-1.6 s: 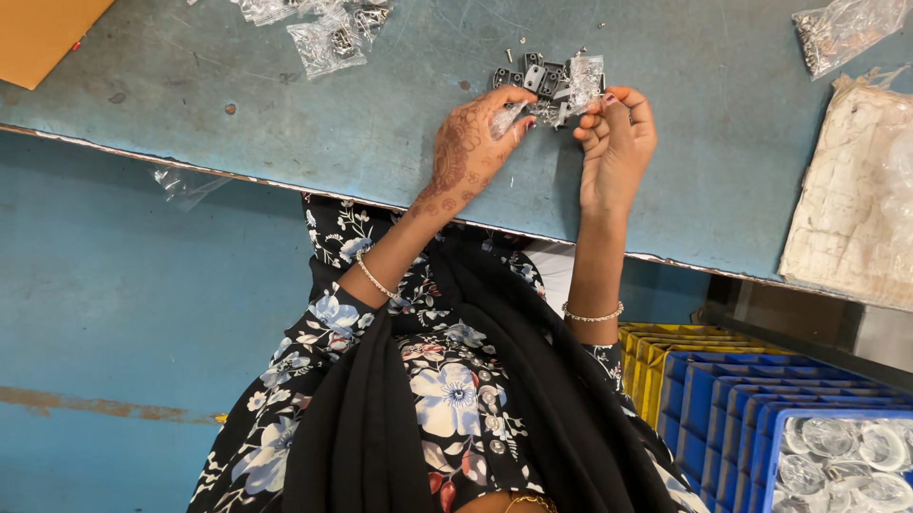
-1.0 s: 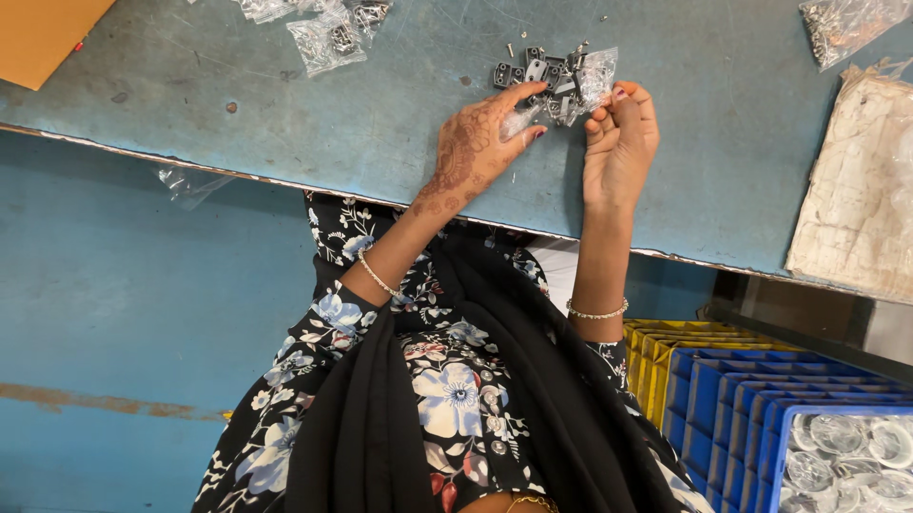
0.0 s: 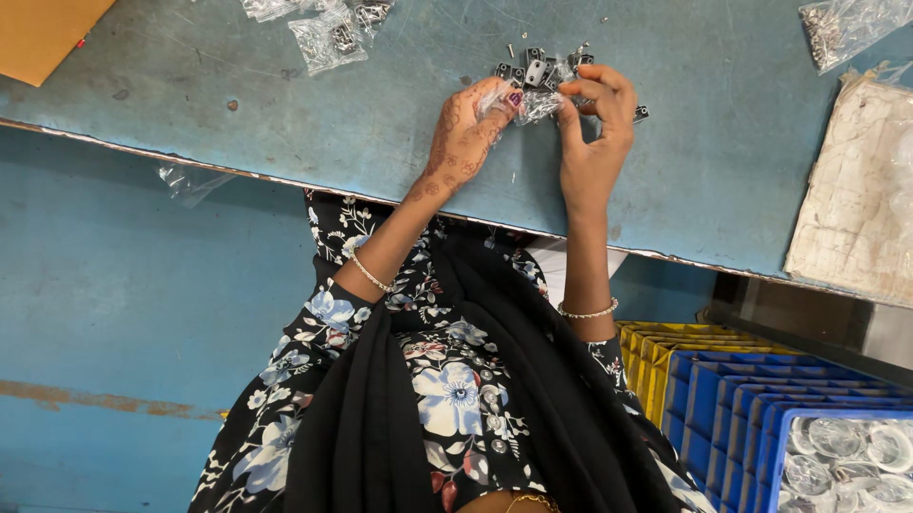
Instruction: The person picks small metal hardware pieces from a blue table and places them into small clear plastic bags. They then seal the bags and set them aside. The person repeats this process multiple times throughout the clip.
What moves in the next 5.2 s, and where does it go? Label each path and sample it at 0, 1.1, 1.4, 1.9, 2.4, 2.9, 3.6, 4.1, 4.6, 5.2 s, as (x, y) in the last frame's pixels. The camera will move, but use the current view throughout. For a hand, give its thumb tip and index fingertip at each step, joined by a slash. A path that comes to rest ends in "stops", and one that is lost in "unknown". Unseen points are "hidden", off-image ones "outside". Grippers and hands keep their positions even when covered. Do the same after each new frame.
crumpled empty clear plastic bag: (492, 101) (502, 125) (470, 90) (292, 74) (316, 65) (489, 125) (482, 116) (483, 123) stops
small clear plastic bag: (536, 105) (522, 111) (489, 106) (315, 120) hidden hidden hidden hidden hidden hidden
clear plastic hardware packet: (328, 40) (328, 40) (328, 40) (328, 40) (328, 27) (517, 147) (535, 134) (520, 144) (524, 135) (527, 135)
left hand: (518, 102)/(516, 102) (544, 129)/(534, 97) (482, 82)/(488, 50) (319, 54)/(314, 42) (333, 51)/(328, 43) (515, 134)/(510, 129) (517, 122)/(513, 118) (516, 131)/(514, 123) (520, 125)/(521, 119) (520, 135)/(523, 128)
right hand: (561, 98)/(564, 87) (535, 124)/(536, 113) (519, 138)/(508, 117) (519, 134)/(508, 118) (513, 137)/(504, 122) (531, 125)/(532, 114) (544, 121)/(551, 112) (533, 132)/(537, 127) (539, 129)/(555, 120) (528, 136)/(538, 116)

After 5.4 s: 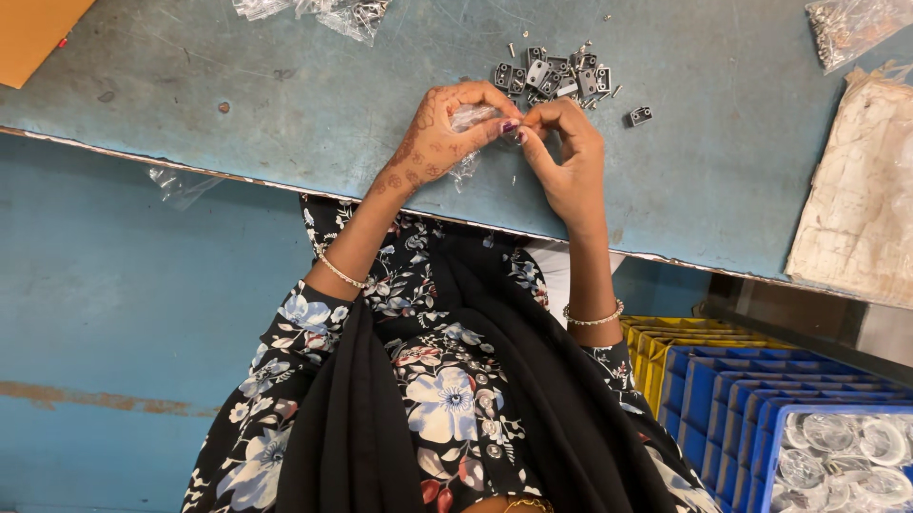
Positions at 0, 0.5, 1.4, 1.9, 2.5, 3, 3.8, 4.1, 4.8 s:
crumpled empty clear plastic bag: (471, 120) (472, 121) (471, 117) (472, 115) (473, 115) (480, 131) (483, 131) (450, 92) (500, 99)
clear plastic hardware packet: (516, 134) (513, 135) (509, 142) (514, 138) (511, 139) (513, 152) (507, 156) (495, 101) (571, 108)
left hand: (510, 127)/(511, 119) (511, 128)/(514, 118) (509, 125)/(509, 116) (511, 124)/(510, 116) (511, 121)/(510, 113) (510, 129)/(515, 119) (510, 128)/(515, 122) (479, 69)/(490, 79) (546, 107)/(554, 97)
right hand: (520, 134)/(529, 127) (517, 138)/(527, 132) (523, 132)/(529, 125) (528, 131)/(536, 121) (528, 125)/(532, 117) (523, 123)/(528, 114) (523, 135)/(526, 131) (616, 109)/(621, 97) (613, 96)/(557, 121)

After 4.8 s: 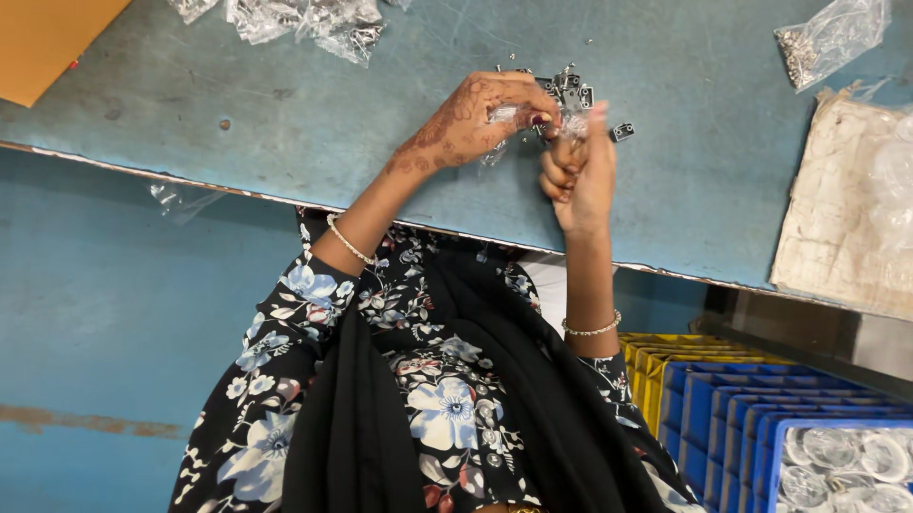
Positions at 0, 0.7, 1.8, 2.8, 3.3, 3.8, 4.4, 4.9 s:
crumpled empty clear plastic bag: (501, 115) (492, 85) (509, 105) (515, 107) (502, 97) (490, 80) (410, 56) (418, 58)
clear plastic hardware packet: (569, 124) (553, 109) (562, 116) (560, 119) (555, 106) (545, 91) (426, 71) (431, 74)
pile of black hardware pieces and screws: (558, 94) (558, 94) (558, 94) (558, 94) (558, 94) (558, 94) (558, 94) (534, 94)
left hand: (545, 123)/(553, 113) (528, 78)/(541, 61) (538, 106)/(547, 100) (545, 114)/(545, 107) (538, 102)/(536, 95) (529, 80)/(529, 80) (408, 14)/(405, 25) (409, 10)/(411, 25)
right hand: (609, 112)/(556, 136) (573, 118)/(562, 129) (577, 118)/(578, 116) (556, 123)/(561, 121) (569, 120)/(574, 120) (563, 121)/(566, 111) (441, 198)/(421, 173) (501, 135)/(481, 106)

